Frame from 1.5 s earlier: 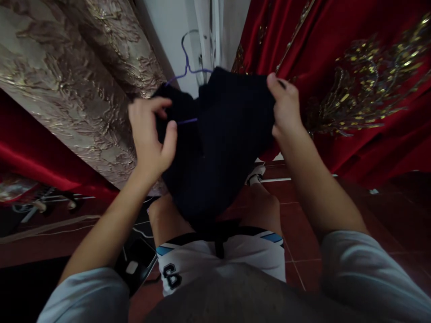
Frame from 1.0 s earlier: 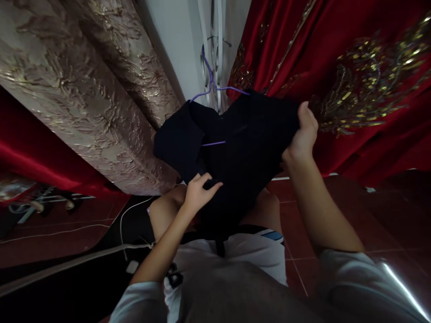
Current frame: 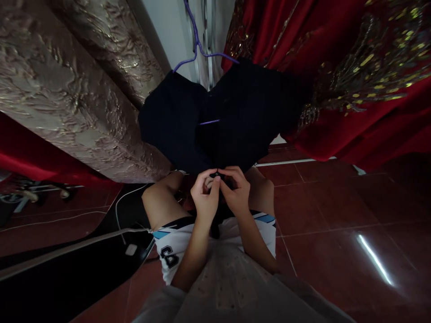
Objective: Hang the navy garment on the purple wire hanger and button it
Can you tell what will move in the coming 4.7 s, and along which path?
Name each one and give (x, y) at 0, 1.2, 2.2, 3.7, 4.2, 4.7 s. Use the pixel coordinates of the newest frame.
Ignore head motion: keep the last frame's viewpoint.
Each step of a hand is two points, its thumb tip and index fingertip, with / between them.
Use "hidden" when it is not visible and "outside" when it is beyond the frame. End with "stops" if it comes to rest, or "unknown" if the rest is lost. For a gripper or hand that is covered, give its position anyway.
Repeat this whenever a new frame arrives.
navy garment: (222, 121) (224, 122) (215, 132) (196, 151) (192, 169) (202, 170)
left hand: (218, 177)/(215, 171) (217, 172)/(219, 171) (200, 96)/(199, 97) (142, 98)/(147, 101) unknown
right hand: (220, 179)/(217, 172) (219, 176)/(217, 173) (198, 88)/(204, 97) unknown

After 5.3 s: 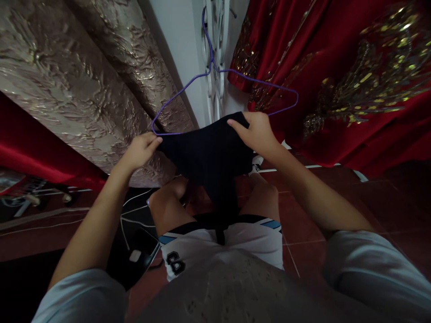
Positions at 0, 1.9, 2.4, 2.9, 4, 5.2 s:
navy garment: (212, 157) (232, 131) (218, 175) (199, 210) (177, 199) (237, 122)
purple wire hanger: (213, 75) (213, 75) (171, 108) (204, 127) (209, 129) (234, 71)
left hand: (162, 140)/(153, 149) (173, 91)/(170, 94) (191, 84)/(194, 98) (242, 113)/(251, 93) (231, 128)/(230, 105) (228, 145)/(229, 133)
right hand: (231, 122)/(243, 125) (313, 96)/(271, 110) (240, 150)/(227, 137) (220, 152)/(220, 120) unknown

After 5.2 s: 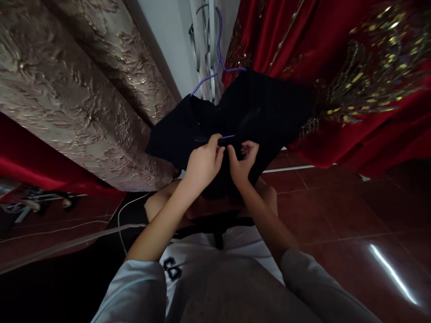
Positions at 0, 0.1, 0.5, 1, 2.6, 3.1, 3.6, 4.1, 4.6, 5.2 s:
navy garment: (229, 126) (228, 126) (223, 128) (218, 130) (210, 133) (224, 154) (223, 182) (214, 152) (225, 138) (225, 143)
left hand: (221, 149)/(222, 138) (222, 149)/(223, 137) (206, 164)/(200, 148) (218, 179)/(217, 174) (151, 98)/(154, 97) (185, 140)/(185, 146) (207, 151)/(205, 152) (162, 134)/(164, 138) (178, 101)/(175, 100) (178, 107)/(168, 98)
right hand: (230, 147)/(241, 145) (228, 145)/(235, 147) (221, 175)/(220, 185) (219, 177)/(220, 187) (212, 146)/(215, 155) (227, 160)/(225, 162) (224, 148)/(222, 151) (244, 124)/(247, 131) (292, 108)/(289, 109) (282, 98)/(267, 115)

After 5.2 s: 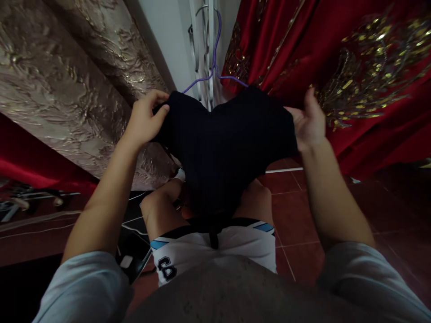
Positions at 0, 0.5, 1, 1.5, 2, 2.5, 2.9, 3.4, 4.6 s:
navy garment: (222, 144) (214, 161) (203, 164) (214, 136) (217, 140) (218, 132) (218, 133) (217, 133) (212, 150)
purple wire hanger: (214, 77) (178, 83) (170, 112) (196, 83) stops
left hand: (176, 106)/(166, 97) (164, 62)/(193, 85) (170, 111)/(168, 107) (175, 143)/(174, 140) (193, 146)/(192, 158) (214, 181)/(209, 174) (219, 184)/(219, 181) (214, 181)/(216, 175) (212, 117)/(211, 114)
right hand: (278, 101)/(263, 117) (239, 177)/(234, 162) (244, 120)/(241, 128) (307, 60)/(285, 80) (286, 105)/(287, 103) (219, 176)/(217, 189) (219, 178)/(221, 190) (215, 182)/(217, 187) (217, 113)/(218, 124)

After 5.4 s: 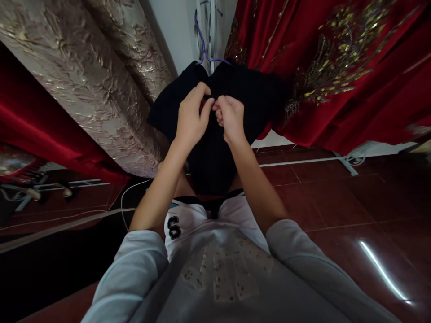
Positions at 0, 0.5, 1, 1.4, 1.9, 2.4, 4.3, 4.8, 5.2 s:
navy garment: (214, 126) (209, 120) (217, 125) (215, 167) (211, 154) (202, 144) (222, 118) (210, 166) (186, 142)
purple wire hanger: (205, 59) (205, 59) (205, 59) (205, 59) (205, 59) (205, 59) (198, 44) (189, 89) (210, 71)
left hand: (220, 101)/(213, 101) (149, 78)/(145, 85) (175, 147)/(180, 151) (215, 136)/(212, 134) (192, 162)/(189, 163) (171, 93)/(170, 89) (175, 77)/(170, 86) (203, 87)/(201, 95) (188, 93)/(190, 82)
right hand: (214, 93)/(218, 109) (208, 133)/(213, 141) (224, 148)/(221, 151) (208, 146)/(204, 142) (209, 110)/(209, 112) (220, 109)/(224, 114) (323, 37)/(267, 63) (214, 137)/(210, 102) (228, 116)/(240, 82)

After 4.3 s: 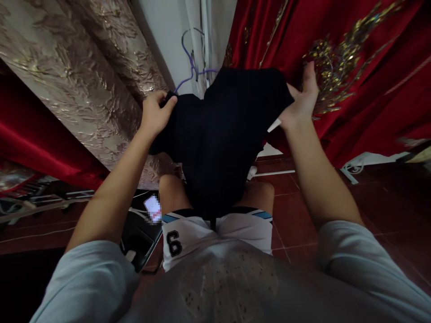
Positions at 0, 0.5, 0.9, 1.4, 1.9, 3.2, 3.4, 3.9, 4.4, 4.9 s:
navy garment: (219, 135) (208, 181) (184, 158) (210, 147) (209, 143) (213, 137) (219, 141) (209, 133) (227, 151) (214, 173)
purple wire hanger: (195, 75) (186, 117) (205, 98) (209, 85) stops
left hand: (175, 98)/(170, 106) (200, 109)/(199, 115) (186, 114)/(189, 103) (174, 147)/(164, 137) (177, 155)/(170, 149) (219, 167)/(222, 165) (218, 135)/(217, 123) (162, 101)/(162, 104) (195, 138)/(193, 142) (195, 136)/(207, 145)
right hand: (308, 66)/(260, 85) (212, 151)/(208, 119) (225, 132)/(235, 101) (244, 121)/(247, 81) (219, 159)/(223, 157) (230, 87)/(219, 103) (226, 99)/(223, 110) (211, 140)/(215, 148) (228, 162)/(227, 162) (213, 147)/(215, 148)

